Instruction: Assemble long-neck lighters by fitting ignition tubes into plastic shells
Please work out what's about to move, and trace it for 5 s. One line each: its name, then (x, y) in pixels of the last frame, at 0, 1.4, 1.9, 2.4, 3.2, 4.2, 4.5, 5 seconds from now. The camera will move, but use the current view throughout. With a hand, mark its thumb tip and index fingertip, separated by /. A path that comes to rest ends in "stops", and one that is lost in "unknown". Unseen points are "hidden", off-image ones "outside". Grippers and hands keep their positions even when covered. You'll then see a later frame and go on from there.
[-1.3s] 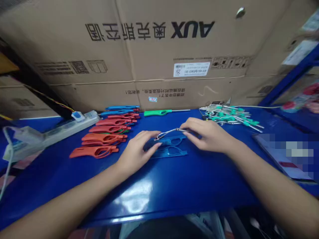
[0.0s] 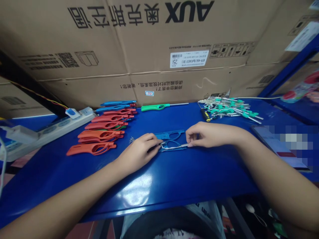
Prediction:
left hand: (160, 147)/(165, 144) (160, 146)/(164, 145) (160, 145)/(164, 145) (160, 146)/(164, 145) (161, 150)/(164, 145) (162, 155)/(164, 144) (159, 156)/(164, 144) (161, 154)/(167, 142)
right hand: (188, 146)/(191, 146) (170, 151)/(170, 149) (169, 149)/(171, 149) (173, 149)/(179, 148) (173, 151)/(177, 151) (174, 153)/(177, 151) (172, 150)/(177, 150) (171, 143)/(171, 146)

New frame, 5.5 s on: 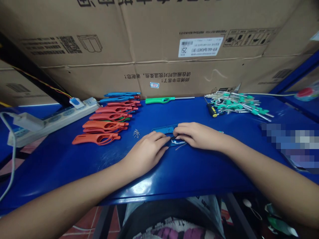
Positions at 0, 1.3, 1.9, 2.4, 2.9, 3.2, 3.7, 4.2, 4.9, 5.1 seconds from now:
metal ignition tube with green tip and wires: (193, 137) (186, 139) stops
left hand: (167, 147)/(173, 140) (166, 148)/(172, 140) (167, 147)/(173, 144) (166, 147)/(176, 144) (166, 147)/(176, 144) (166, 147)/(176, 145) (166, 148)/(175, 146) (167, 149)/(171, 145) (166, 148)/(177, 145) (166, 148)/(178, 146)
right hand: (177, 137)/(177, 141) (179, 141)/(182, 142) (181, 140)/(183, 143) (185, 141)/(184, 143) (186, 141)/(182, 143) (183, 143)/(180, 144) (179, 143)/(183, 143) (182, 142)/(185, 143) stops

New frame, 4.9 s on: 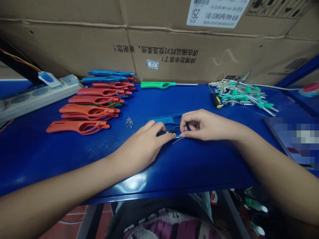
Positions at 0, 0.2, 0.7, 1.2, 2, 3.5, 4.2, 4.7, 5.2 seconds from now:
metal ignition tube with green tip and wires: (190, 131) (191, 131) (190, 133) (191, 132) (205, 134) (205, 134) (205, 134) (205, 134) (195, 133)
small green plastic trigger: hidden hidden hidden hidden hidden hidden (202, 112) (195, 109) (175, 132)
left hand: (164, 141)/(176, 138) (163, 141)/(177, 138) (162, 141)/(177, 139) (163, 141)/(177, 137) (159, 140)/(173, 137) (165, 141)/(173, 134) (165, 140)/(169, 135) (165, 140)/(169, 132) (165, 141)/(167, 132)
right hand: (182, 135)/(184, 136) (183, 135)/(185, 137) (183, 134)/(186, 136) (186, 132)/(184, 134) (222, 89)/(220, 88) (231, 93)/(225, 89) (206, 116)/(205, 110) (198, 113)/(200, 114) (184, 133)/(184, 136)

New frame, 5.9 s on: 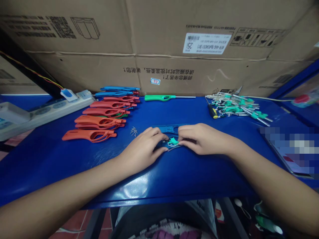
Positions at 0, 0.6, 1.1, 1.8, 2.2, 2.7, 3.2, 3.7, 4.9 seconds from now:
metal ignition tube with green tip and wires: (190, 142) (189, 141) (190, 140) (191, 141) (199, 138) (199, 138) (199, 138) (199, 138) (192, 141)
slim clear gas tank: hidden hidden hidden hidden hidden hidden hidden (177, 101) (164, 136)
left hand: (166, 149)/(168, 142) (166, 148)/(169, 139) (161, 149)/(173, 140) (159, 150)/(174, 139) (158, 149)/(176, 137) (161, 148)/(168, 147) (162, 148)/(170, 146) (167, 127)/(167, 120) (169, 140)/(169, 136)
right hand: (181, 142)/(183, 146) (180, 143)/(183, 146) (177, 143)/(182, 142) (185, 150)/(184, 149) (201, 111)/(194, 108) (219, 101)/(217, 95) (217, 103)/(212, 103) (188, 110)/(182, 107) (178, 146)/(179, 146)

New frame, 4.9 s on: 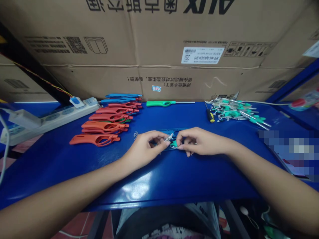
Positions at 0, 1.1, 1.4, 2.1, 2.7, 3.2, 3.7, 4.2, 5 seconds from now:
slim clear gas tank: (165, 139) (163, 144) (164, 144) (164, 145) (165, 144) (166, 144) (165, 143) (160, 147) (160, 147)
left hand: (170, 143)/(170, 140) (171, 146)/(171, 143) (172, 147)/(172, 143) (172, 148)/(174, 142) (171, 147)/(173, 143) (171, 147)/(174, 143) (170, 146)/(173, 141) (163, 151)/(164, 148) (164, 149)/(165, 148)
right hand: (179, 149)/(180, 149) (175, 142)/(177, 144) (175, 143)/(177, 145) (175, 145)/(176, 147) (175, 141)/(177, 143) (175, 141)/(177, 143) (173, 140)/(174, 142) (174, 133)/(175, 137) (178, 152)/(167, 150)

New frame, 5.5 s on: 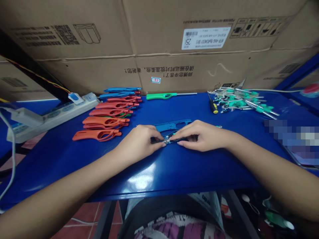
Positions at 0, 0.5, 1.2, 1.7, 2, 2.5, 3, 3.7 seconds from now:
left hand: (164, 144)/(165, 143) (164, 144)/(164, 138) (169, 143)/(173, 139) (170, 143)/(175, 140) (169, 143)/(175, 140) (169, 143)/(175, 140) (168, 143)/(177, 139) (164, 129)/(169, 118)
right hand: (181, 145)/(169, 142) (185, 138)/(181, 136) (183, 140)/(181, 141) (183, 137)/(183, 138) (184, 136)/(183, 138) (185, 135)/(184, 138) (187, 127)/(183, 129) (186, 118)/(184, 118)

